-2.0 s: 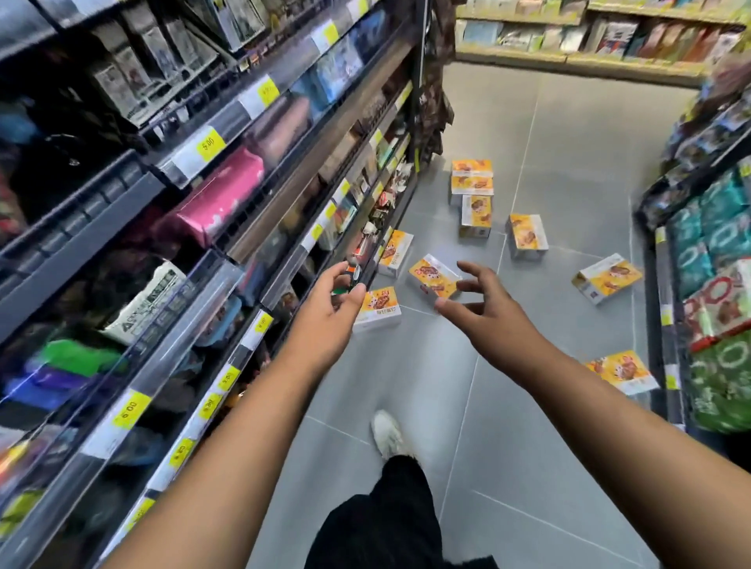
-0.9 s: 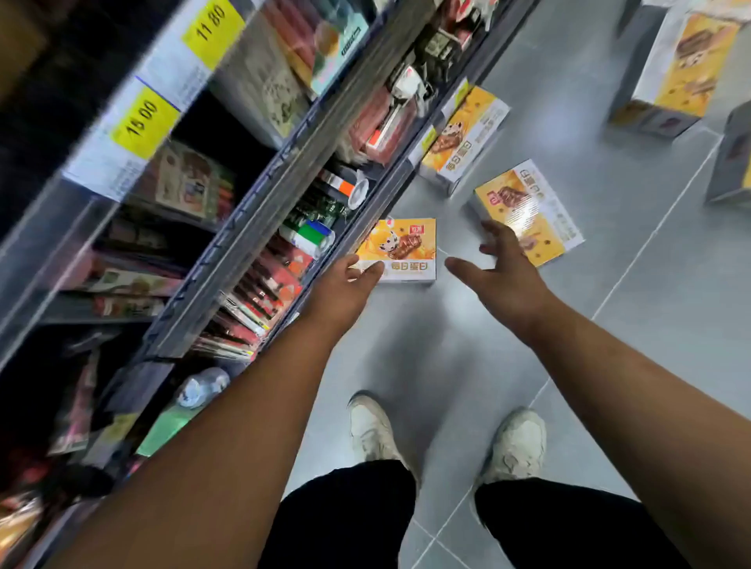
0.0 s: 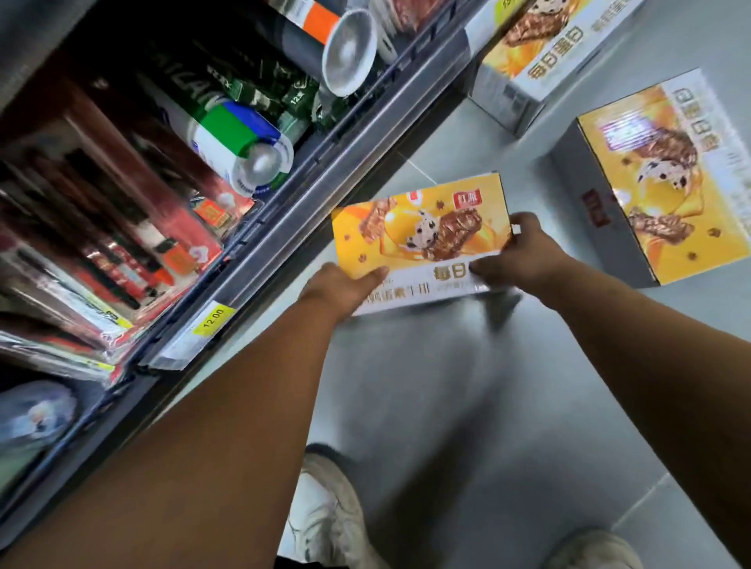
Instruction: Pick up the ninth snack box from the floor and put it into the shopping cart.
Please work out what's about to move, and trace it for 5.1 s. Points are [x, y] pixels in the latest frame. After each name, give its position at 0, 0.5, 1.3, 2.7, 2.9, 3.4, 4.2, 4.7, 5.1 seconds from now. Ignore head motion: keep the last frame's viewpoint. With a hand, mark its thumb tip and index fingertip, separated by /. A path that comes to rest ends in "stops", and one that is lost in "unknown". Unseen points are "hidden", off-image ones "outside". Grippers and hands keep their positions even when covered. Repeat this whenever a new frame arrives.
yellow and white snack box: [422, 243] [456, 269] hidden hidden hidden hidden hidden hidden hidden
left hand: [388, 270]/[342, 273] [426, 287]/[367, 201] unknown
right hand: [470, 266]/[508, 221] [496, 288]/[546, 193] unknown

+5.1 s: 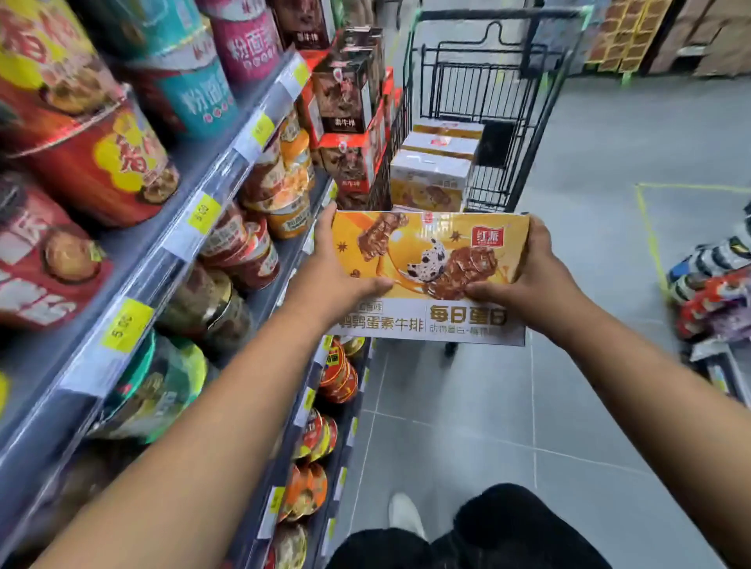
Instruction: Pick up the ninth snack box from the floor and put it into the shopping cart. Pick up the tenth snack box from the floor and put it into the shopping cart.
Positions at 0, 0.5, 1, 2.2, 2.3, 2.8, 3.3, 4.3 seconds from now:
yellow and white snack box: [429, 277] [434, 182] [426, 184] [422, 184] [420, 184] [420, 184] hidden hidden
left hand: [394, 281]/[333, 204] [416, 166]/[377, 121] [408, 170]/[375, 160] [435, 175]/[426, 163] [453, 171]/[448, 158] [664, 197]/[684, 169] outside unknown
right hand: [467, 289]/[509, 221] [455, 174]/[491, 135] [454, 178]/[471, 163] [483, 179]/[502, 167] [499, 179]/[523, 168] [683, 236]/[743, 229] outside unknown

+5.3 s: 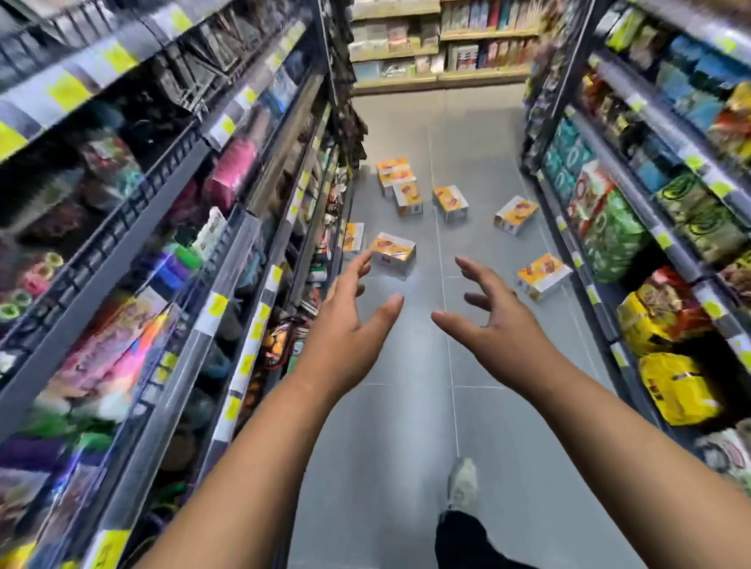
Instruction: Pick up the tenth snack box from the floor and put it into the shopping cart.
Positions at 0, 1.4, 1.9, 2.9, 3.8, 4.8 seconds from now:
yellow and white snack box: [393, 252] [393, 252] [393, 252] [394, 244] [434, 76] [515, 1]
left hand: [399, 288]/[375, 241] [390, 115]/[385, 111] [387, 183]/[379, 179] [390, 243]/[384, 227] [429, 76]/[418, 53] outside
right hand: [436, 303]/[457, 246] [417, 117]/[430, 113] [403, 197]/[416, 196] [395, 243]/[411, 239] [439, 79]/[473, 59] [521, 3]/outside

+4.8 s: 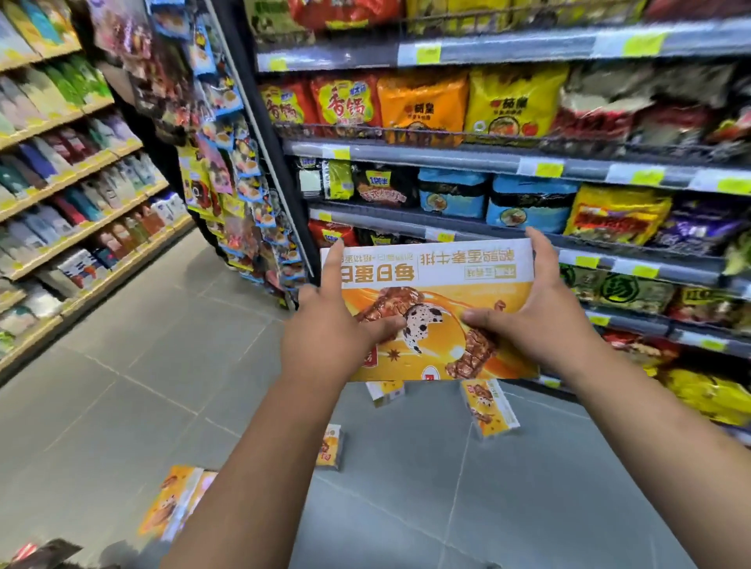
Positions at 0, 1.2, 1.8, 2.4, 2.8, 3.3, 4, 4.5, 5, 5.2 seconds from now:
yellow and white snack box: [428, 311] outside hidden hidden hidden hidden hidden hidden hidden hidden
left hand: [412, 315]/[344, 236] outside unknown

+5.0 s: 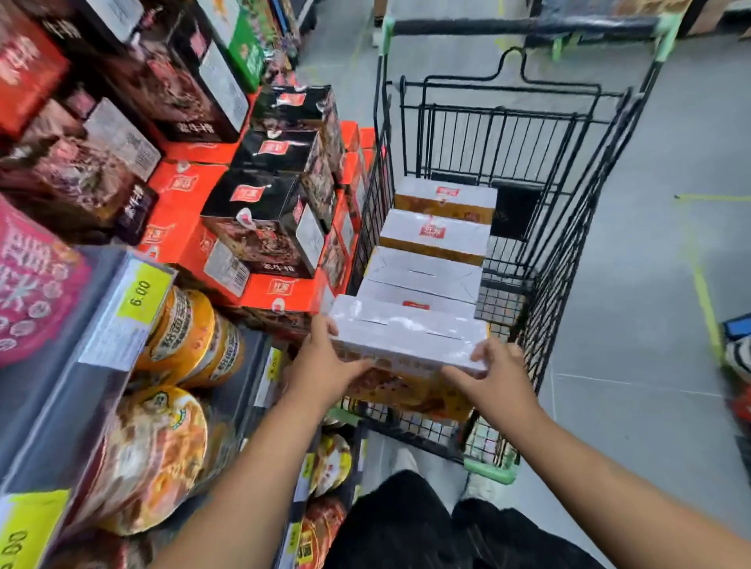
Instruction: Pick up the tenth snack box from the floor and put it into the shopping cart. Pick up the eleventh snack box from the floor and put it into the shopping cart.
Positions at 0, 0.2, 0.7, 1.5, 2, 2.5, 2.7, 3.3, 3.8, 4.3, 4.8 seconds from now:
yellow and white snack box: [407, 352] [401, 348] [400, 350] [394, 365] [394, 365] hidden hidden hidden hidden hidden hidden
left hand: [373, 359]/[334, 335] [366, 363]/[338, 341] [352, 366]/[347, 357] [339, 398]/[301, 373] outside unknown
right hand: [440, 368]/[468, 361] [435, 374]/[452, 369] [439, 392]/[441, 390] [405, 405]/[407, 343] outside/[250, 533] outside unknown

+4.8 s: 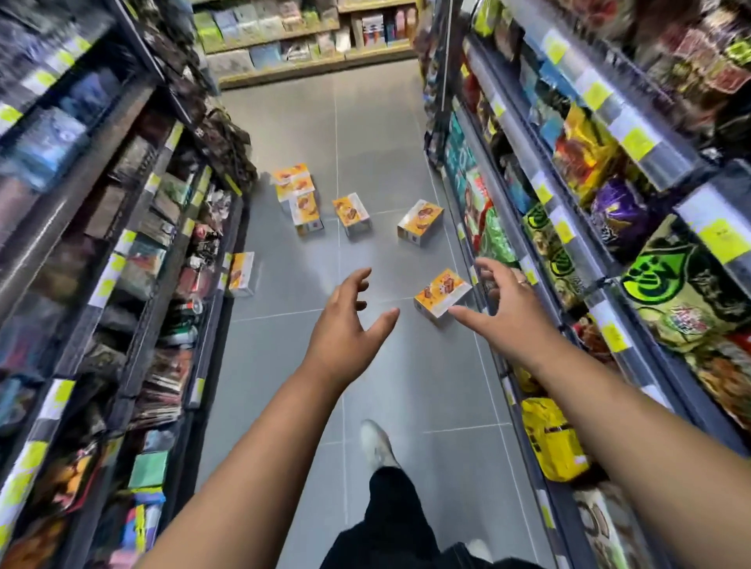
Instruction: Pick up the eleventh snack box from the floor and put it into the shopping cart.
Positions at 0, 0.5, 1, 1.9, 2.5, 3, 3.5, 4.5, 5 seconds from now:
yellow and white snack box: [442, 293] [442, 293] [442, 293] [439, 295] [418, 259] [415, 168] [429, 121] outside hidden
left hand: [393, 300]/[369, 261] [390, 188]/[377, 169] [412, 230]/[398, 218] [442, 309]/[424, 291] [413, 272]/[399, 247] [403, 185]/[390, 140] [397, 138]/[406, 65] outside unknown
right hand: [448, 300]/[472, 253] [429, 196]/[451, 168] [435, 235]/[447, 215] [436, 291]/[445, 267] [420, 256]/[441, 236] [423, 165]/[465, 137] [429, 125]/[507, 86] unknown

